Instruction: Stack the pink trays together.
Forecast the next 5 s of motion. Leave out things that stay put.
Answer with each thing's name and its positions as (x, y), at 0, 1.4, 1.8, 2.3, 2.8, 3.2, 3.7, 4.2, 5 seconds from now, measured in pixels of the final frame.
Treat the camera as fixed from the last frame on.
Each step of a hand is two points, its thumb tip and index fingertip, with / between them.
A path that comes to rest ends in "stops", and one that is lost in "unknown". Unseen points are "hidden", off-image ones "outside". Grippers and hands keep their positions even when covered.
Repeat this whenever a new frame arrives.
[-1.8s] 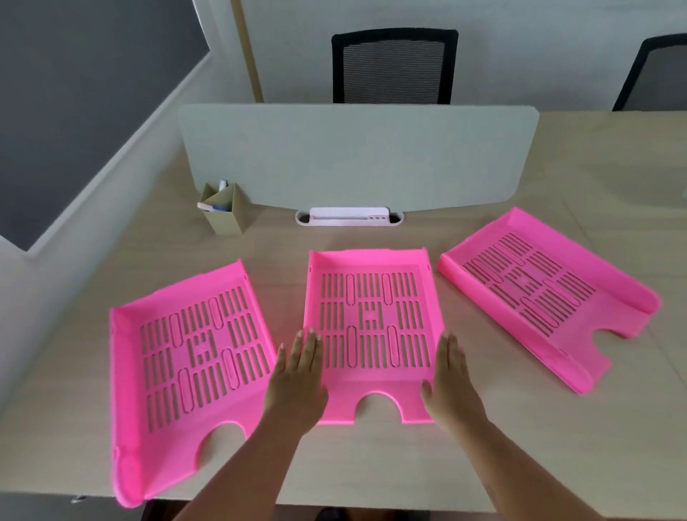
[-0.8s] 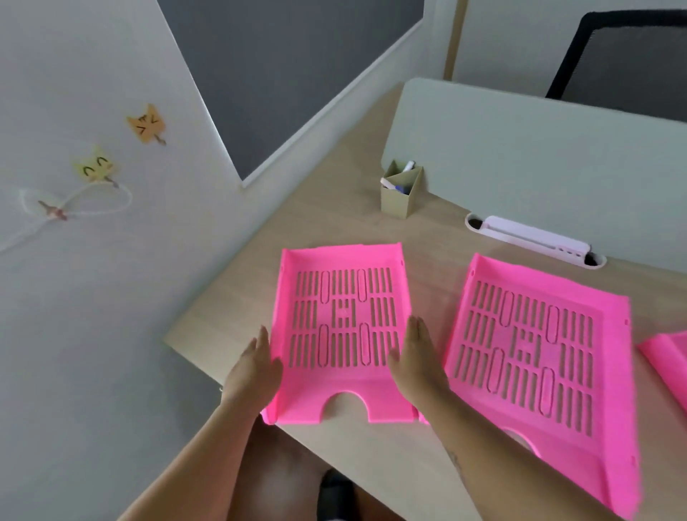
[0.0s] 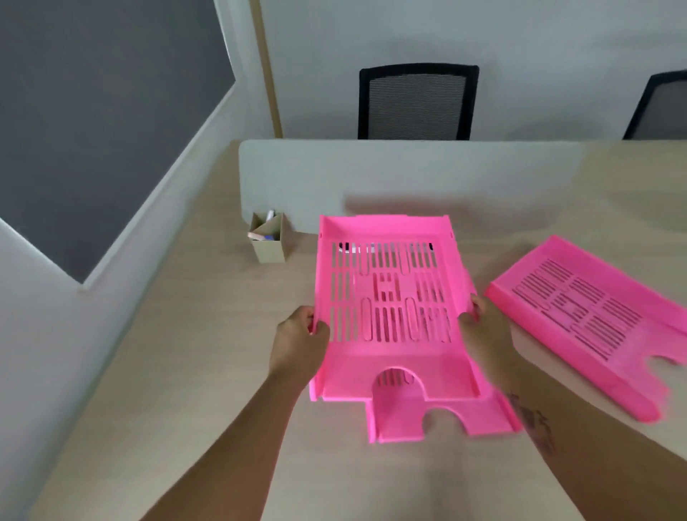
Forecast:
pink plastic paper tray: (389, 297) (408, 315) (400, 306) (406, 311) stops
pink plastic paper tray: (580, 316) (580, 316) (580, 316) (580, 316) (583, 314) (564, 313) (588, 282) (470, 249) (405, 293)
left hand: (317, 325)/(325, 328) (350, 393)/(354, 374) (346, 357)/(336, 349) (467, 274)/(443, 254) (588, 331)/(544, 301) (580, 356)/(569, 349) (556, 291)/(544, 287) (398, 255)/(407, 267) (332, 302)/(339, 301)
right hand: (469, 319)/(459, 310) (476, 388)/(480, 370) (458, 372)/(468, 354) (609, 303)/(615, 286) outside/(683, 286) outside/(671, 313) outside (589, 281)/(594, 279) (496, 328)/(498, 330)

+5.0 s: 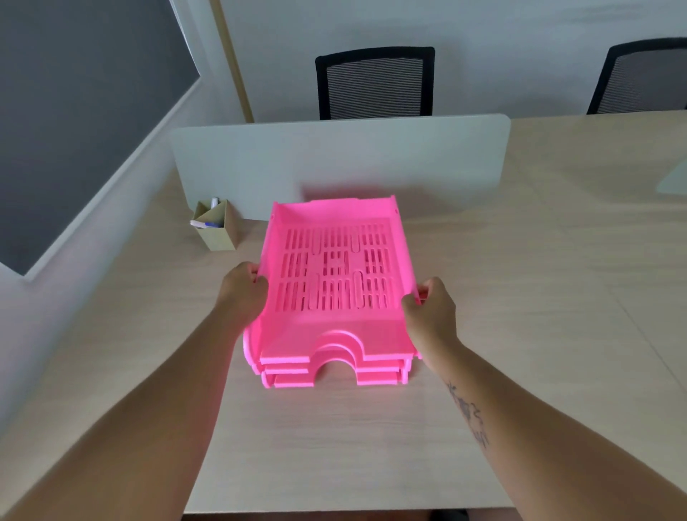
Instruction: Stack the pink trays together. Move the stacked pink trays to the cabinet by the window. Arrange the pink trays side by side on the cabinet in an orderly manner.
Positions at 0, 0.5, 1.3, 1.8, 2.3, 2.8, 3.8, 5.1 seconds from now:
pink plastic paper tray: (336, 295) (336, 295) (329, 294) (327, 293) (328, 273) (217, 302) hidden hidden
pink plastic paper tray: (336, 314) (336, 314) (330, 311) (329, 324) (333, 309) (245, 346) hidden hidden
pink plastic paper tray: (336, 269) (331, 269) (331, 271) (328, 252) (325, 229) (151, 185) hidden hidden
left hand: (257, 278)/(267, 279) (254, 274)/(260, 266) (272, 337)/(273, 325) (252, 298)/(270, 300) (239, 267)/(265, 275) outside/(15, 368) unknown
right hand: (412, 296)/(412, 297) (402, 296)/(401, 298) (385, 333)/(396, 317) (390, 297)/(391, 293) (407, 262)/(395, 261) (405, 185)/(329, 201) unknown

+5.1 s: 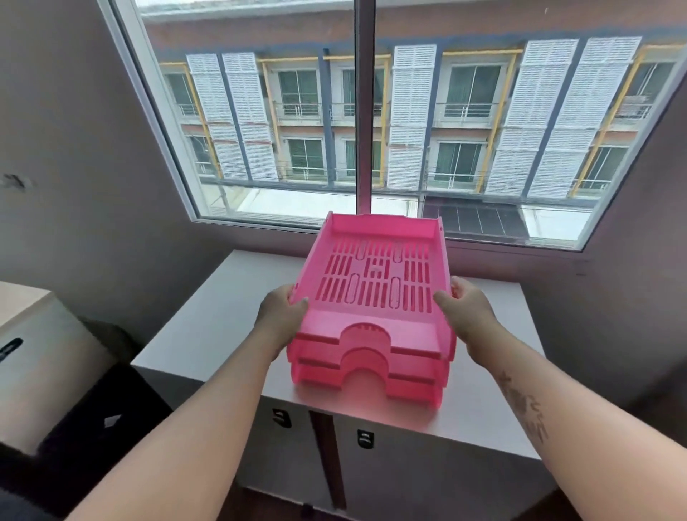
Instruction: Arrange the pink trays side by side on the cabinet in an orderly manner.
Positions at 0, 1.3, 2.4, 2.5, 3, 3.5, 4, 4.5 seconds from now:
pink plastic paper tray: (372, 302) (354, 292) (393, 285) (421, 285) (517, 330) (504, 340) (484, 328) (481, 320)
pink plastic paper tray: (370, 325) (374, 336) (374, 336) (374, 336) (374, 336) (376, 320) (367, 307) (364, 302)
pink plastic paper tray: (376, 278) (247, 303) (241, 302) stops
left hand: (303, 296)/(308, 297) (171, 310)/(176, 306) (326, 296)/(338, 295) (354, 296)/(363, 296) (418, 339)/(410, 334) (404, 371)/(390, 346) (383, 352)/(377, 329) (384, 346)/(376, 325)
right hand: (438, 296)/(435, 286) (259, 332)/(278, 319) (475, 311)/(461, 310) (508, 304)/(496, 301) (627, 349)/(613, 347) (540, 357)/(545, 332) (456, 365)/(464, 338) (454, 352)/(462, 325)

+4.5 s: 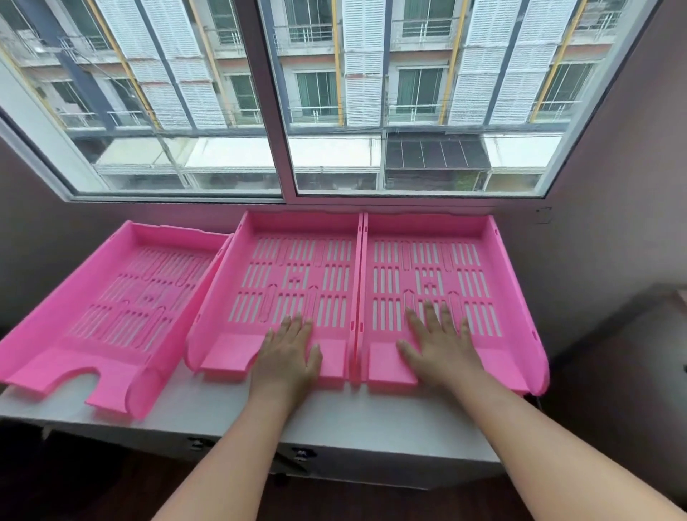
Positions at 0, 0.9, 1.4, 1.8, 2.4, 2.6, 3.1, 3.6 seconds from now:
pink plastic paper tray: (430, 292) (428, 292) (422, 292) (422, 292) (422, 292) (422, 292) (413, 292) (420, 292)
pink plastic paper tray: (293, 287) (291, 286) (285, 289) (285, 289) (261, 289) (252, 288) (260, 288) (267, 290)
pink plastic paper tray: (138, 304) (138, 304) (138, 304) (141, 305) (150, 285) (156, 283) (160, 282) (165, 283)
left hand: (316, 343)/(309, 314) (312, 350)/(302, 317) (243, 333)/(232, 301) (146, 367)/(158, 339) (166, 327)/(188, 310) (186, 324)/(188, 302) (196, 333)/(189, 302) (201, 332)/(195, 303)
right hand: (399, 337)/(410, 301) (380, 379)/(389, 333) (340, 352)/(364, 308) (234, 384)/(253, 329) (225, 374)/(241, 328) (225, 370)/(256, 318) (337, 336)/(358, 294) (347, 328)/(365, 296)

